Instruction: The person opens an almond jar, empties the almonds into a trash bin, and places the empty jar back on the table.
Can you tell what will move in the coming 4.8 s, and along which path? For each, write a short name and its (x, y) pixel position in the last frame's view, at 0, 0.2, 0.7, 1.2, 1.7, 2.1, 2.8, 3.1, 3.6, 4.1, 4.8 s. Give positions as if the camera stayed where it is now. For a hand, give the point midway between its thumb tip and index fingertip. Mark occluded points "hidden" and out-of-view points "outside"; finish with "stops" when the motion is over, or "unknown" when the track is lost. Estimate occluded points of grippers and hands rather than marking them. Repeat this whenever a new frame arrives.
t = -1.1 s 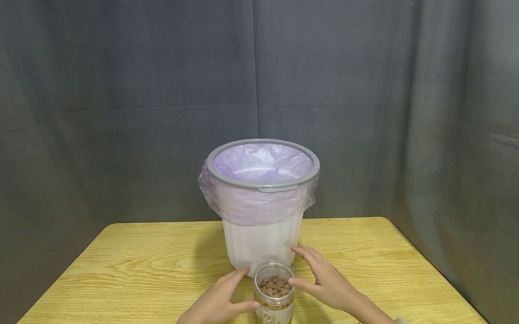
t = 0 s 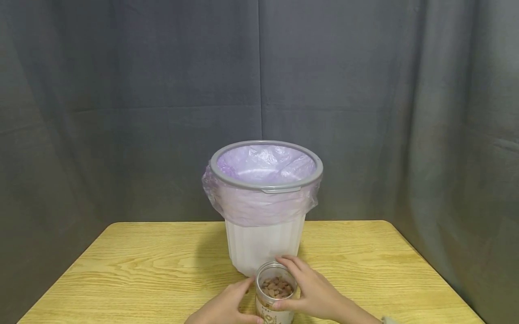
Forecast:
clear almond jar with floral label: (276, 301) (276, 301) (276, 301) (275, 301) (275, 300) (275, 299) (276, 295) (275, 292) (277, 283) stops
clear plastic jar lid: (277, 281) (277, 281) (276, 282) (275, 281) (276, 281) (276, 280) (279, 274) (280, 271) (285, 261) (287, 259) (292, 262)
left hand: (265, 288) (266, 289) (269, 294) (270, 297) (267, 300) (270, 299) (274, 291) (274, 288) (275, 282) (275, 280) (278, 284)
right hand: (275, 272) (274, 273) (272, 275) (272, 277) (271, 277) (271, 276) (273, 270) (274, 267) (279, 257) (282, 251) (277, 249)

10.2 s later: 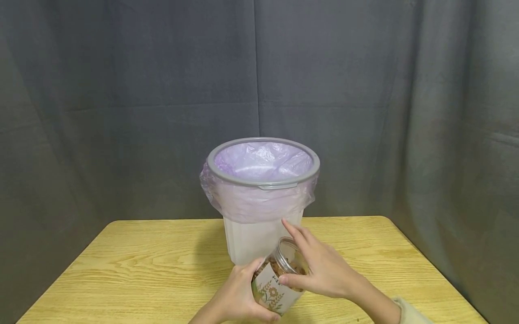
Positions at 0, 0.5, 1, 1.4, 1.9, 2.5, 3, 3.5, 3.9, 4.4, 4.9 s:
right hand: (281, 242) (280, 248) (281, 252) (286, 257) (281, 246) (286, 254) (286, 257) (287, 258) (286, 247) (286, 255) (286, 257)

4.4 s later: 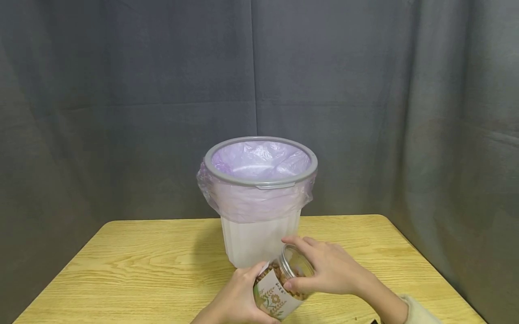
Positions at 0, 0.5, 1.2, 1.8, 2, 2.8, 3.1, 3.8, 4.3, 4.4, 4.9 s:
right hand: (284, 255) (284, 257) (287, 262) (286, 245) (286, 251) (285, 258) (285, 261) (290, 264) (284, 248) (284, 247) (283, 257)

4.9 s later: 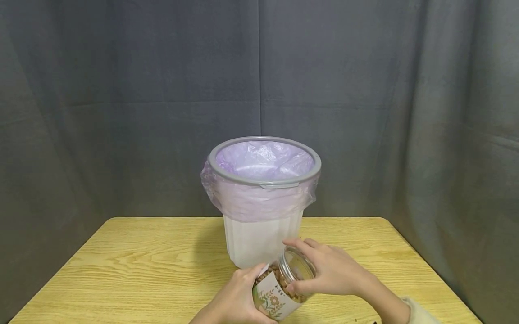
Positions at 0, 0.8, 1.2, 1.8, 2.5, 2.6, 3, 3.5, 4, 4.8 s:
clear plastic jar lid: (299, 267) (301, 269) (303, 268) (311, 265) (316, 264) (317, 264) (318, 265) (322, 271) (327, 279) (327, 287)
right hand: (285, 257) (289, 261) (290, 261) (294, 257) (298, 257) (299, 258) (303, 258) (308, 261) (314, 266) (315, 273)

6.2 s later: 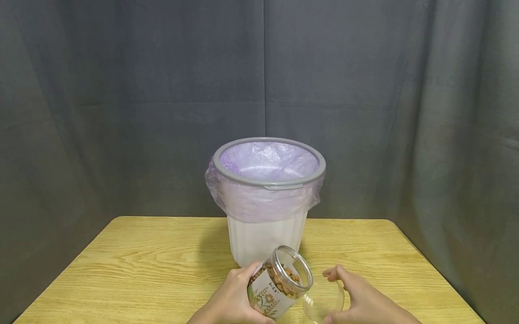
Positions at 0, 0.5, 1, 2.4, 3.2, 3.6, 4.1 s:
clear plastic jar lid: (323, 300) (322, 303) (320, 309) (318, 316) (316, 318) stops
right hand: (322, 291) (322, 294) (323, 301) (323, 308) (325, 312) (322, 315) (320, 317)

